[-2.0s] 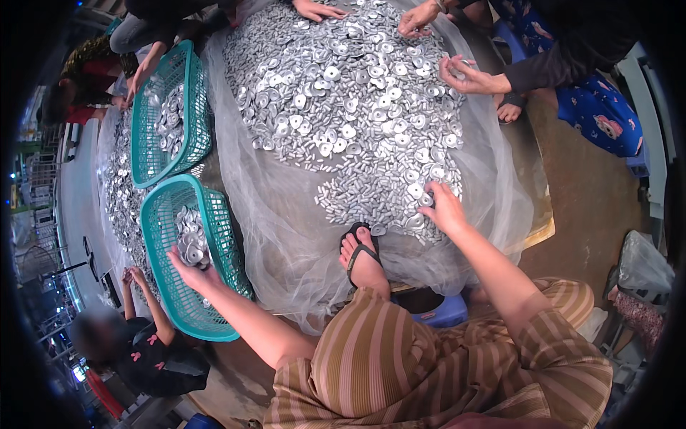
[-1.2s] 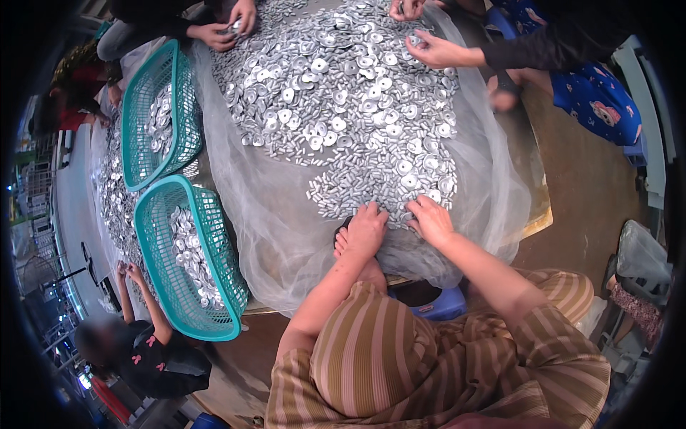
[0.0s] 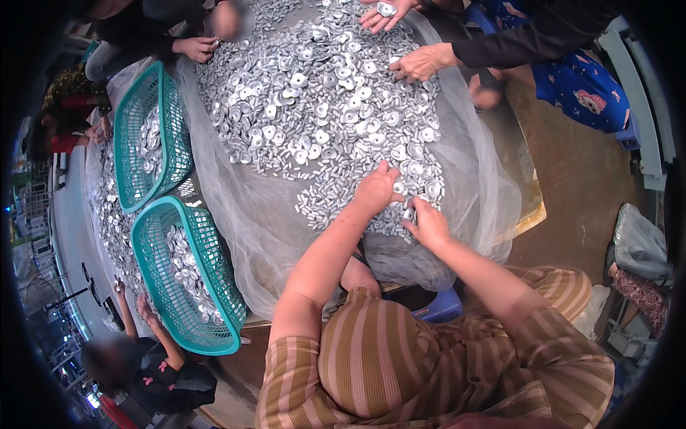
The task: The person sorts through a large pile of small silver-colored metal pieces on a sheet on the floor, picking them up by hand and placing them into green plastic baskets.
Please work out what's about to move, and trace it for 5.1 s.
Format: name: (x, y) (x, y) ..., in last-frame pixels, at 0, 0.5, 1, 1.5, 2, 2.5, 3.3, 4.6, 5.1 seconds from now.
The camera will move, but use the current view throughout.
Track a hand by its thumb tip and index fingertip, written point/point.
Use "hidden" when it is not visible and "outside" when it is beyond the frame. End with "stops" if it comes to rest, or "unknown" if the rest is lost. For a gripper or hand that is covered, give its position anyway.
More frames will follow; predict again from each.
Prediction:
handful of silver metal discs: (409, 213) (431, 199) (448, 186) (432, 197) (438, 201) (345, 214) hidden hidden hidden
left hand: (398, 198)/(399, 175) (390, 192)/(386, 177) (385, 207)/(391, 200) (381, 205)/(378, 199) (173, 251)/(159, 256) (326, 192)/(355, 187) (317, 195)/(307, 177) (342, 199)/(358, 191) (369, 198)/(367, 193)
right hand: (407, 221)/(415, 211) (426, 205)/(433, 196) (443, 191)/(447, 182) (430, 206)/(434, 188) (428, 203)/(432, 189) (346, 232)/(332, 206) (406, 206)/(397, 185) (413, 179)/(409, 172) (405, 189)/(407, 178)

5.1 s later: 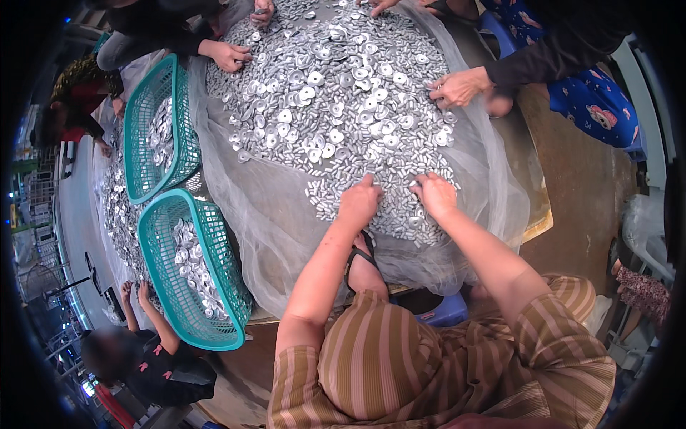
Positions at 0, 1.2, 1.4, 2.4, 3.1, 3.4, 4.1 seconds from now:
handful of silver metal discs: hidden (465, 196) (460, 198) (459, 202) (427, 199) (394, 204) (209, 255)
left hand: (380, 199)/(377, 195) (416, 220)/(415, 205) (411, 216)/(408, 202) (420, 204)/(422, 191) (403, 194)/(412, 192) (368, 183)/(395, 182) (195, 257)/(201, 242)
right hand: (415, 191)/(417, 181) (460, 186)/(460, 179) (458, 197)/(460, 190) (459, 195)/(462, 199) (426, 202)/(428, 201) (390, 205)/(391, 192) (425, 196)/(431, 171)

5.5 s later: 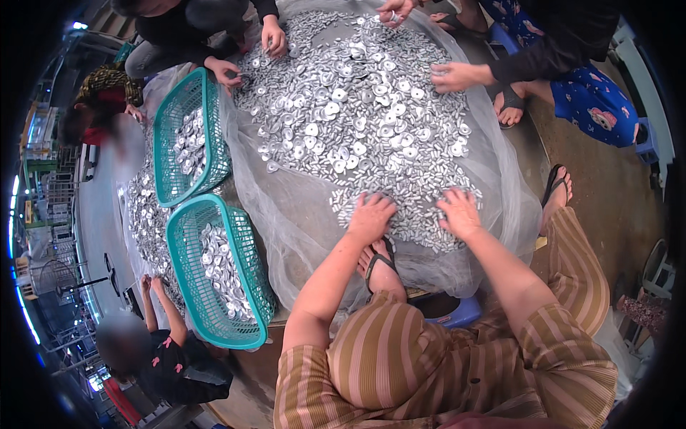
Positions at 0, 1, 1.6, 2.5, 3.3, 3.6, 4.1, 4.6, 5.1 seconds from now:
handful of silver metal discs: hidden hidden hidden (376, 190) (358, 187) (356, 193) (359, 190) (353, 200) (364, 209)
left hand: (385, 224)/(390, 208) (333, 141)/(307, 117) (399, 224)/(413, 198) (385, 199)/(381, 179) (375, 197)/(357, 194) (374, 202)/(358, 199) (374, 201)/(366, 191) (372, 207)/(361, 205) (377, 216)/(374, 205)
right hand: (442, 221)/(440, 206) (417, 139)/(412, 109) (434, 212)/(426, 193) (448, 160)/(445, 161) (417, 185)/(419, 182) (399, 195)/(396, 188) (409, 177)/(413, 173) (421, 178)/(427, 178) (420, 197)/(421, 190)

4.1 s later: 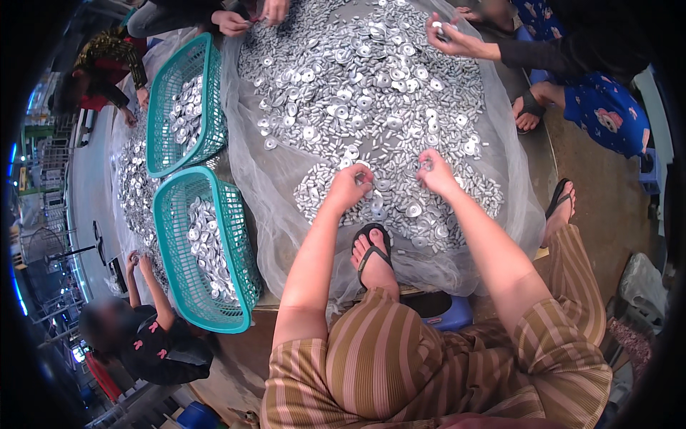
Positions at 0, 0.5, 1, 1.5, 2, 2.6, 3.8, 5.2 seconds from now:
handful of silver metal discs: (361, 179) (354, 189) (365, 199) (377, 206) hidden hidden hidden hidden
handful of silver metal discs: hidden hidden hidden hidden hidden hidden (473, 173) (448, 180)
left hand: (376, 191)/(369, 180) (373, 198)/(362, 195) (377, 208)/(375, 196) (362, 184)/(386, 187) (185, 218)/(176, 225) (350, 178)/(358, 156) (334, 182)/(322, 179) (350, 174)/(347, 170)
right hand: (415, 171)/(420, 167) (428, 174)/(434, 175) (425, 194)/(427, 186) (373, 215)/(378, 196) (459, 183)/(467, 183) (446, 173)/(450, 172) (470, 155)/(472, 158) (438, 169)/(445, 170)

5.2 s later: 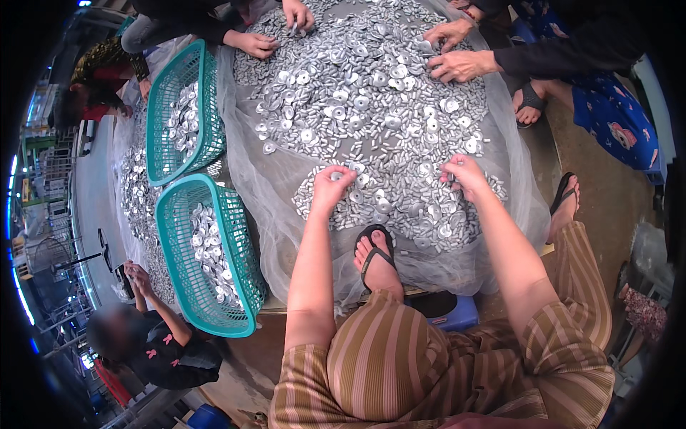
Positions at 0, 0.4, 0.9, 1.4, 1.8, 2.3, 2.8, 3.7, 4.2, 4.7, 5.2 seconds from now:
handful of silver metal discs: (451, 178) (431, 168) (460, 164) (440, 165) (460, 164) (445, 189) (417, 204) (415, 199) (391, 207) (278, 221) hidden
left hand: (352, 174)/(349, 170) (360, 174)/(352, 168) (359, 177)/(354, 167) (365, 201)/(357, 193) (265, 196)/(256, 196) (379, 213)/(375, 198) (377, 220)/(368, 206) (354, 200)/(356, 191) (374, 190)/(393, 195) (255, 217)/(270, 204) (277, 182)/(276, 173)
right hand: (441, 167)/(448, 168) (428, 173)/(432, 165) (456, 147)/(455, 150) (441, 173)/(438, 161) (450, 172)/(457, 171) (441, 183)/(431, 174) (416, 215)/(418, 207) (413, 206)/(416, 195) (387, 211)/(394, 205) (461, 152)/(470, 141) (477, 147)/(483, 153)

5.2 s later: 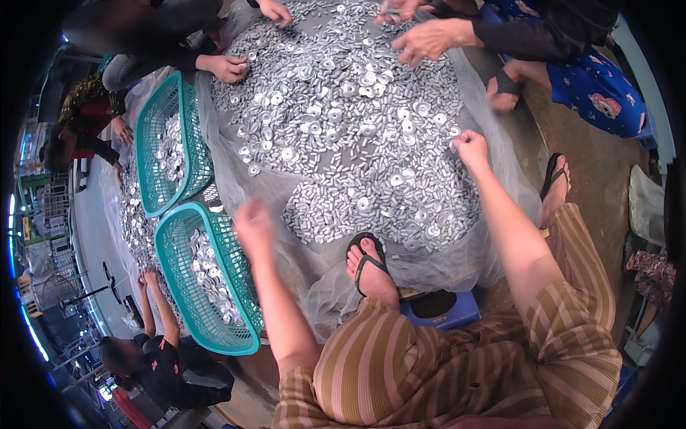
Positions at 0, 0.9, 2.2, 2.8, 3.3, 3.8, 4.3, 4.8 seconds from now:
handful of silver metal discs: hidden hidden hidden (417, 167) (440, 175) (430, 179) (467, 182) (444, 185)
left hand: (259, 207)/(257, 199) (363, 221)/(355, 208) (353, 197)/(365, 182) (374, 205)/(370, 198) (394, 200)/(392, 186) (394, 206)/(394, 194) (374, 193)/(372, 183) (389, 223)/(389, 209)
right hand: (453, 142)/(460, 146) (395, 188)/(400, 178) (405, 189)/(410, 176) (410, 176)/(420, 172) (431, 172)/(431, 165) (429, 187)/(429, 179) (460, 174)/(462, 171) (440, 192)/(440, 181)

